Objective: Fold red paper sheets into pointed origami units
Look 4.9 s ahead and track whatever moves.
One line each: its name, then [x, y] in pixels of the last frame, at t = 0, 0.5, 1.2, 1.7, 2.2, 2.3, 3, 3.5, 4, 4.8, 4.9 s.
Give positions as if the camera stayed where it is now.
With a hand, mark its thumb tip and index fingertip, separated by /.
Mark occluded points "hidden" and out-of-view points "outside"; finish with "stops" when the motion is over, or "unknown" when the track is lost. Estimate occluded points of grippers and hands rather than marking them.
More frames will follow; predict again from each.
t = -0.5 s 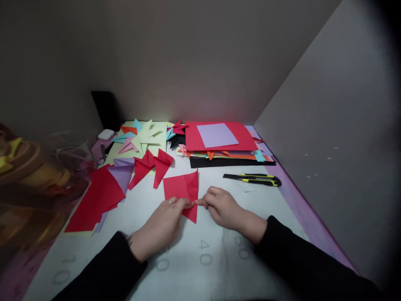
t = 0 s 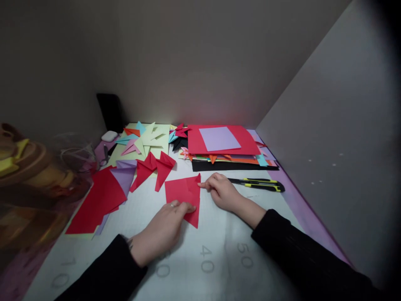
red origami paper piece: [185, 193] [185, 193] [184, 195] [186, 196] [185, 195] [186, 197] [192, 193] stops
left hand: [175, 221]/[193, 211] [179, 222]/[196, 212] [193, 236]/[197, 232] [167, 209]/[177, 202] [171, 200]/[171, 186] [174, 203]/[178, 191] [188, 195]/[184, 197] [190, 194]/[184, 197] [192, 192]/[187, 194] [192, 189]/[188, 191] [192, 189]/[189, 191]
right hand: [216, 190]/[209, 191] [211, 194]/[199, 191] [202, 199]/[188, 193] [205, 199]/[189, 194] [204, 199]/[189, 194] [204, 199]/[189, 195] [202, 217]/[195, 218] [210, 229]/[200, 231] [211, 225]/[200, 229] [209, 225]/[196, 226] [209, 225]/[196, 226]

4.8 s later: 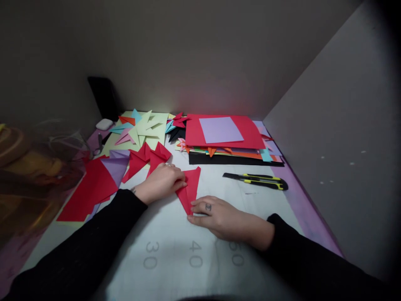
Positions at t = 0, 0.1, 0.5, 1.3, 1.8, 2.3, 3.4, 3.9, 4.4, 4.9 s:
left hand: [185, 183]/[182, 185] [186, 183]/[182, 185] [177, 200]/[179, 201] [186, 200]/[180, 201] [186, 196]/[180, 198] [186, 196]/[180, 196] [182, 184]/[175, 181] [184, 226]/[190, 205] [163, 198]/[171, 182] [187, 223]/[195, 199]
right hand: [200, 221]/[187, 221] [201, 221]/[187, 221] [204, 215]/[194, 215] [208, 219]/[194, 222] [204, 225]/[192, 225] [204, 226]/[193, 226] [200, 230]/[191, 232] [196, 237]/[192, 235] [198, 238]/[193, 237] [201, 237]/[197, 236]

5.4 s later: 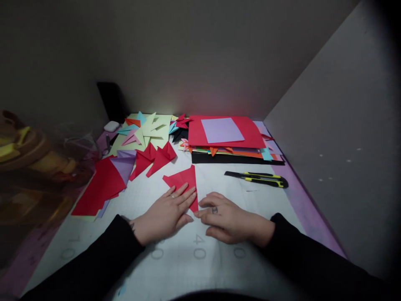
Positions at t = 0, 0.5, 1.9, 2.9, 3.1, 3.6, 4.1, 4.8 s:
red origami paper piece: [185, 181] [185, 181] [186, 187] [184, 204] [184, 195] [189, 198] [202, 172] [188, 192]
left hand: [191, 218]/[198, 195] [191, 218]/[198, 196] [188, 213]/[197, 191] [188, 196]/[181, 194] [185, 188]/[181, 194] [184, 188]/[185, 195] [173, 183]/[163, 173] [198, 208]/[196, 207]
right hand: [207, 232]/[203, 225] [212, 230]/[205, 217] [207, 240]/[200, 231] [198, 197]/[200, 190] [195, 201]/[199, 189] [193, 215]/[199, 221] [208, 188]/[203, 193] [212, 217]/[202, 207]

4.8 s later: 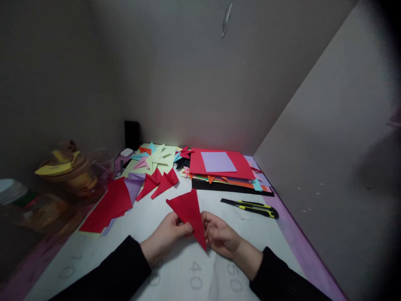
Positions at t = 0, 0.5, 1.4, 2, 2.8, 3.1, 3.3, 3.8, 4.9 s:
red origami paper piece: [190, 212] [191, 207] [179, 217] [181, 204] [181, 204] [177, 199] [186, 204] [210, 230] [208, 202]
left hand: [198, 226]/[196, 228] [198, 225]/[198, 219] [191, 223]/[188, 226] [195, 218]/[195, 226] [194, 216]/[194, 216] [187, 209]/[186, 213] [192, 218]/[189, 207] [194, 232]/[195, 214] [193, 231]/[199, 221]
right hand: [210, 233]/[201, 226] [201, 225]/[201, 223] [203, 230]/[202, 233] [198, 228]/[196, 224] [196, 230]/[199, 217] [195, 233]/[200, 219] [198, 226]/[197, 214] [208, 221]/[203, 221] [203, 215]/[200, 219]

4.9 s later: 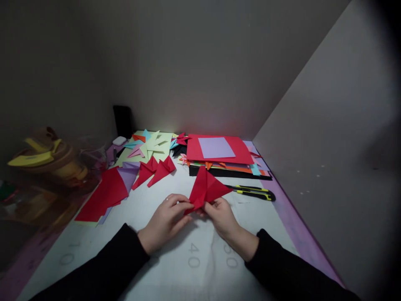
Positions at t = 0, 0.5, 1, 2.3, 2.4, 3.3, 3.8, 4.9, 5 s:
red origami paper piece: [205, 189] [203, 190] [209, 187] [200, 197] [199, 198] [201, 196] [205, 191] [192, 206] [190, 207]
left hand: [190, 217]/[195, 208] [192, 207]/[184, 208] [194, 218]/[192, 228] [189, 207]/[185, 216] [188, 205]/[184, 214] [191, 213]/[187, 223] [194, 224]/[191, 233] [163, 183]/[165, 188] [166, 184]/[171, 185]
right hand: [200, 201]/[197, 205] [196, 206]/[195, 211] [201, 198]/[205, 208] [192, 213]/[197, 224] [191, 214]/[197, 225] [195, 208]/[199, 218] [198, 203]/[204, 210] [192, 225]/[190, 222] [192, 225]/[187, 216]

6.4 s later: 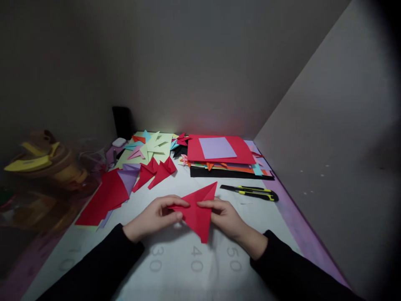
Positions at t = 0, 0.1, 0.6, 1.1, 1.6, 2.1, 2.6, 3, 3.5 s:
red origami paper piece: [197, 209] [198, 209] [200, 209] [202, 198] [204, 194] [196, 200] [198, 200] [202, 196] [200, 197]
left hand: [184, 216]/[190, 206] [186, 225]/[191, 208] [184, 214]/[191, 211] [185, 211]/[181, 217] [186, 202]/[174, 200] [198, 219]/[186, 190] [194, 209]/[187, 196] [196, 210]/[192, 203] [193, 212]/[185, 194]
right hand: [202, 213]/[197, 204] [203, 213]/[198, 205] [204, 213]/[202, 208] [207, 206]/[207, 206] [213, 194]/[222, 195] [204, 199]/[215, 198] [202, 206]/[214, 196] stops

